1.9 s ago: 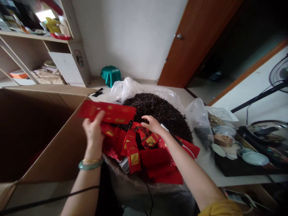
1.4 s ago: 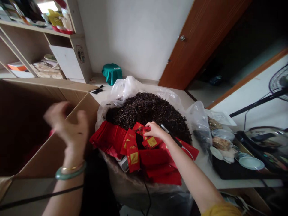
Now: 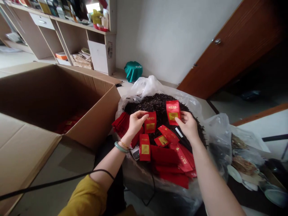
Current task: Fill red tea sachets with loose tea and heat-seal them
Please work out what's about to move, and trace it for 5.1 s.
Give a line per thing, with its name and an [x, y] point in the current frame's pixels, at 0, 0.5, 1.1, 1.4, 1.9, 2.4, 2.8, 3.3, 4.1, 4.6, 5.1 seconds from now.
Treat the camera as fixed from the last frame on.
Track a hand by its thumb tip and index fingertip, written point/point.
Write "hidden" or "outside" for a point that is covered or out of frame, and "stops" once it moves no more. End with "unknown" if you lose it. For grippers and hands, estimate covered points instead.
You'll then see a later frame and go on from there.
red tea sachet with gold label: [150, 123] [155, 129] [164, 131] [135, 120] [80, 107] hidden hidden hidden hidden hidden hidden
red tea sachet with gold label: [173, 113] [173, 114] [172, 115] [145, 102] [72, 101] hidden hidden hidden hidden hidden hidden
red tea sachet with gold label: [145, 148] [145, 148] [145, 148] [145, 148] [145, 148] [145, 148] [145, 148] [145, 148] [154, 133] [166, 127] [166, 127]
red tea sachet with gold label: [162, 140] [162, 140] [162, 140] [162, 140] [162, 140] [162, 140] [164, 137] [162, 137] [163, 131] [164, 135] [162, 133]
left hand: [149, 115]/[149, 114] [156, 119]/[153, 119] [160, 115]/[155, 119] [131, 98]/[127, 102] [58, 85]/[50, 84] [140, 122]/[144, 119] [162, 141]/[161, 134] [156, 138]/[155, 130] [150, 120]/[153, 117] [164, 135]/[165, 136] [164, 130]/[164, 129]

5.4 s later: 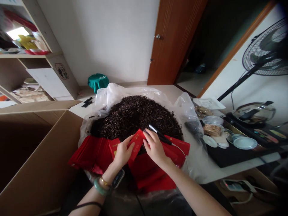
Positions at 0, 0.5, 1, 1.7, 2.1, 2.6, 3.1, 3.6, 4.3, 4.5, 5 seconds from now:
red tea sachet with gold label: [136, 145] [138, 150] [138, 152] [138, 153] [138, 151] [139, 147] [138, 148] [141, 148] [143, 146] [144, 147] [144, 149]
left hand: [134, 142]/[135, 135] [139, 147]/[140, 147] [138, 142]/[137, 149] [138, 143]/[138, 150] [137, 144]/[141, 143] [140, 145]/[143, 142] [136, 145]/[138, 147] [139, 146]/[139, 150] [141, 150]/[142, 143] [141, 151]/[145, 140] [139, 150]/[144, 140]
right hand: [145, 140]/[141, 132] [143, 144]/[141, 141] [144, 144]/[140, 133] [144, 144]/[142, 134] [143, 144]/[142, 142] [143, 145]/[144, 151] [141, 149]/[140, 150] [139, 153]/[137, 156] [140, 150]/[135, 151] [142, 145]/[137, 149] [145, 141]/[135, 147]

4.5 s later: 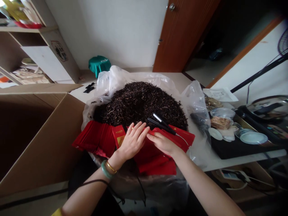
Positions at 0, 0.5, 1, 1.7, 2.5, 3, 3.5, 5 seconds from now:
red tea sachet with gold label: [147, 136] [148, 138] [147, 137] [145, 133] [134, 128] stops
left hand: [144, 139]/[149, 128] [142, 138]/[148, 128] [143, 138]/[148, 128] [140, 137]/[148, 131] [133, 130]/[133, 122] stops
right hand: [146, 134]/[140, 137] [150, 130]/[138, 135] [151, 129]/[140, 138] [154, 123]/[138, 132] [134, 128]/[131, 124] [133, 126]/[132, 122] [134, 125]/[133, 123] [133, 121]/[128, 120]

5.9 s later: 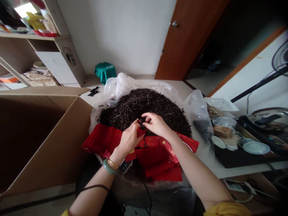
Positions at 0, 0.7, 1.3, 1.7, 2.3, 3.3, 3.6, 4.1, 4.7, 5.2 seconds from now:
red tea sachet with gold label: [140, 133] [141, 134] [141, 131] [142, 130] [142, 131] [141, 132] [141, 133] [141, 131] [140, 131] [149, 134]
left hand: [142, 133]/[140, 128] [143, 134]/[141, 130] [141, 134]/[141, 131] [140, 134]/[141, 130] [140, 135]/[141, 130] [141, 134]/[142, 130] [141, 134]/[142, 130] [140, 133]/[141, 129] [141, 132]/[141, 125] [144, 137]/[146, 131]
right hand: [144, 123]/[140, 117] [145, 127]/[140, 124] [146, 121]/[142, 119] unknown

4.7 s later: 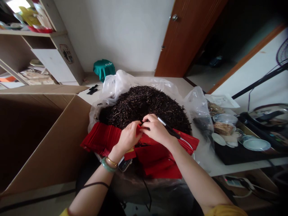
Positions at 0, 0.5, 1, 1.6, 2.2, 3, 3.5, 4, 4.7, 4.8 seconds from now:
red tea sachet with gold label: [140, 129] [148, 132] [151, 137] [151, 137] [149, 139] [149, 140] [148, 140] [148, 143] [145, 139] [145, 139]
left hand: [140, 131]/[141, 123] [143, 135]/[146, 130] [155, 144]/[152, 137] [155, 138]/[151, 135] [155, 140]/[151, 136] [152, 134]/[150, 138] [149, 132]/[148, 133] [158, 141]/[153, 139] [153, 136]/[149, 135] [153, 136]/[148, 135]
right hand: [141, 128]/[142, 129] [147, 126]/[148, 127] [153, 131]/[153, 133] [152, 134]/[150, 131] [150, 136]/[153, 144] [152, 131]/[153, 134] [150, 133]/[153, 135] [150, 134]/[152, 137] [163, 127]/[162, 122] [163, 128]/[162, 121]

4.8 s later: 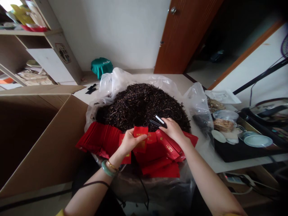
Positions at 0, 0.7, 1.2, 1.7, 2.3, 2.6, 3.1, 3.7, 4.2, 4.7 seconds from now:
red tea sachet with gold label: [140, 139] [142, 140] [142, 139] [142, 143] stops
black handheld heat sealer: [163, 124] [162, 123] [163, 120] [154, 132] [152, 133] stops
left hand: [148, 136]/[145, 134] [150, 137]/[146, 135] [149, 137]/[145, 134] [151, 139]/[149, 135] [152, 141]/[150, 137] [151, 140]/[148, 136] [151, 140]/[147, 137] [151, 139]/[149, 135] [153, 141]/[150, 139] [152, 141]/[149, 139]
right hand: [160, 126]/[160, 119] [159, 126]/[160, 117] [161, 124]/[160, 114] [155, 139]/[150, 126] [153, 138]/[148, 129] [152, 136]/[147, 128] [153, 134]/[147, 128] [153, 137]/[148, 126] [151, 137]/[147, 128] [152, 135]/[147, 128]

